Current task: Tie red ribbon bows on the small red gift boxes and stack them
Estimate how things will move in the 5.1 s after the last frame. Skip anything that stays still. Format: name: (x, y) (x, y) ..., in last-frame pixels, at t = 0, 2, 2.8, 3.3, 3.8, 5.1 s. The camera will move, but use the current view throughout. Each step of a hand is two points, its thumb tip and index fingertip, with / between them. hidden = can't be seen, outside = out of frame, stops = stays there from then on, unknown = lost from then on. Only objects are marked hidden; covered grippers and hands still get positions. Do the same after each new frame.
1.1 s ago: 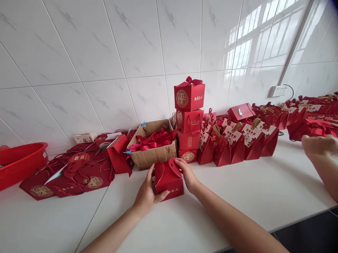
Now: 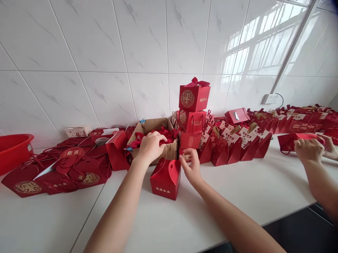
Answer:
red satin ribbon: hidden (223, 128) (187, 172) (183, 176) (182, 176) (178, 148)
left hand: (164, 143)/(167, 142) (153, 178)/(157, 163) (161, 172)/(168, 170) (167, 167)/(170, 165) unknown
right hand: (181, 157)/(183, 156) (243, 108)/(241, 114) (178, 165)/(185, 166) (179, 169)/(180, 172) (176, 170)/(178, 173) (204, 111)/(198, 116)

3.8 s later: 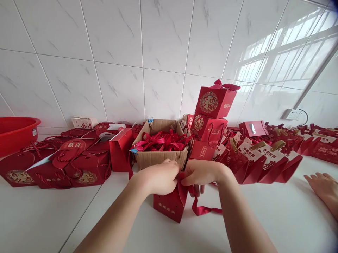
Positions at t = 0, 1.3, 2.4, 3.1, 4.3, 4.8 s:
small red gift box with gold lettering: (171, 199) (171, 195) (170, 197) (170, 195) (160, 193) (159, 193)
red satin ribbon: (195, 195) (201, 162) (180, 189) (164, 164) (162, 173) (162, 174)
right hand: (188, 185)/(190, 191) (245, 118)/(235, 124) (164, 170)/(171, 178) (196, 191)/(196, 181) (177, 169)/(185, 176) (180, 178)/(186, 185)

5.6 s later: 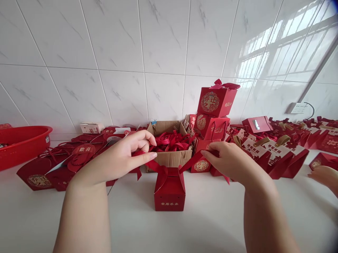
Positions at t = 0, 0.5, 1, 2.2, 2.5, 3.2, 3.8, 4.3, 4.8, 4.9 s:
red satin ribbon: (171, 171) (169, 172) (168, 172) (171, 174) (176, 177) (181, 178) stops
left hand: (156, 154)/(153, 151) (137, 122)/(137, 125) (144, 121)/(144, 117) (154, 125)/(153, 118) (160, 127)/(158, 119) (169, 131)/(168, 119) (160, 126)/(157, 115) (164, 128)/(162, 117) stops
right hand: (204, 152)/(216, 162) (203, 133)/(195, 143) (194, 135)/(185, 131) (211, 133)/(199, 119) (206, 130)/(211, 124) (217, 126)/(223, 121) (222, 125)/(230, 119) (216, 126)/(223, 121) (219, 126)/(224, 122) (219, 125)/(224, 123)

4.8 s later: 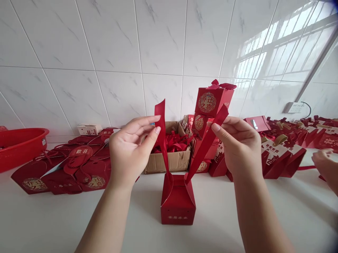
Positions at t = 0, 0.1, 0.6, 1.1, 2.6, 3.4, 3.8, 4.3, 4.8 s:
red satin ribbon: (178, 180) (178, 180) (177, 180) (177, 180) (179, 155) (177, 159) (176, 162) (182, 159) (181, 154)
left hand: (161, 129)/(159, 118) (162, 130)/(160, 118) (160, 130)/(159, 119) (170, 135)/(174, 131) (187, 147)/(181, 146) (184, 147)/(179, 161) (182, 151)/(180, 162) (183, 165)/(180, 169) (164, 170)/(166, 156)
right hand: (215, 127)/(221, 123) (216, 126)/(220, 124) (217, 125)/(220, 125) (210, 127)/(211, 129) (188, 140)/(182, 146) (186, 158)/(183, 163) (187, 153)/(181, 154) (186, 155)/(179, 151) (207, 157)/(199, 151)

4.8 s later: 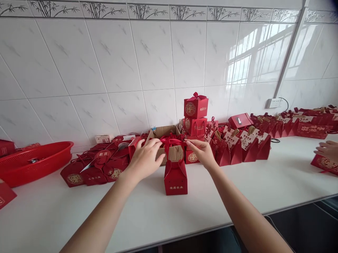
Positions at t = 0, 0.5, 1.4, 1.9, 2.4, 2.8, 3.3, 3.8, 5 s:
red satin ribbon: (172, 143) (175, 165) (176, 165) (176, 166) (176, 168) (176, 168) stops
left hand: (163, 152)/(164, 145) (138, 174)/(133, 179) (163, 163)/(162, 174) (162, 166)/(158, 175) (162, 170)/(155, 177) (161, 170)/(154, 176) (157, 169)/(150, 175) (160, 166)/(162, 172) (168, 170)/(163, 178)
right hand: (187, 143)/(184, 141) (215, 159)/(214, 160) (190, 167)/(195, 175) (192, 167)/(199, 175) (194, 167)/(201, 174) (194, 168)/(204, 174) (198, 166)/(208, 170) (193, 166)/(193, 175) (191, 170)/(192, 174)

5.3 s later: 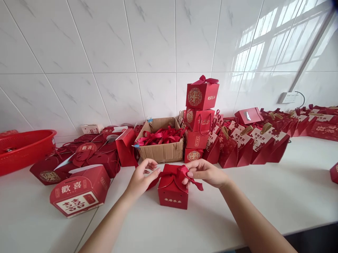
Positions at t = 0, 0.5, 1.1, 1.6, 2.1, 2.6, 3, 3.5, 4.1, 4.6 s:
red satin ribbon: (178, 174) (177, 169) (175, 167) (176, 171) stops
left hand: (161, 170)/(158, 168) (173, 163)/(172, 171) (169, 161)/(164, 173) (162, 161)/(164, 163) (170, 173)/(169, 178) (174, 177)/(166, 179) (174, 176)/(163, 179) (175, 177)/(165, 178) (174, 178)/(167, 177) (166, 167)/(159, 185)
right hand: (188, 175)/(181, 175) (181, 167)/(179, 167) (179, 172)/(182, 174) (176, 171)/(176, 172) (177, 174)/(173, 174) (178, 169)/(175, 171) (178, 170)/(175, 172) (179, 169)/(176, 170) (178, 169)/(176, 172) (178, 170)/(176, 173)

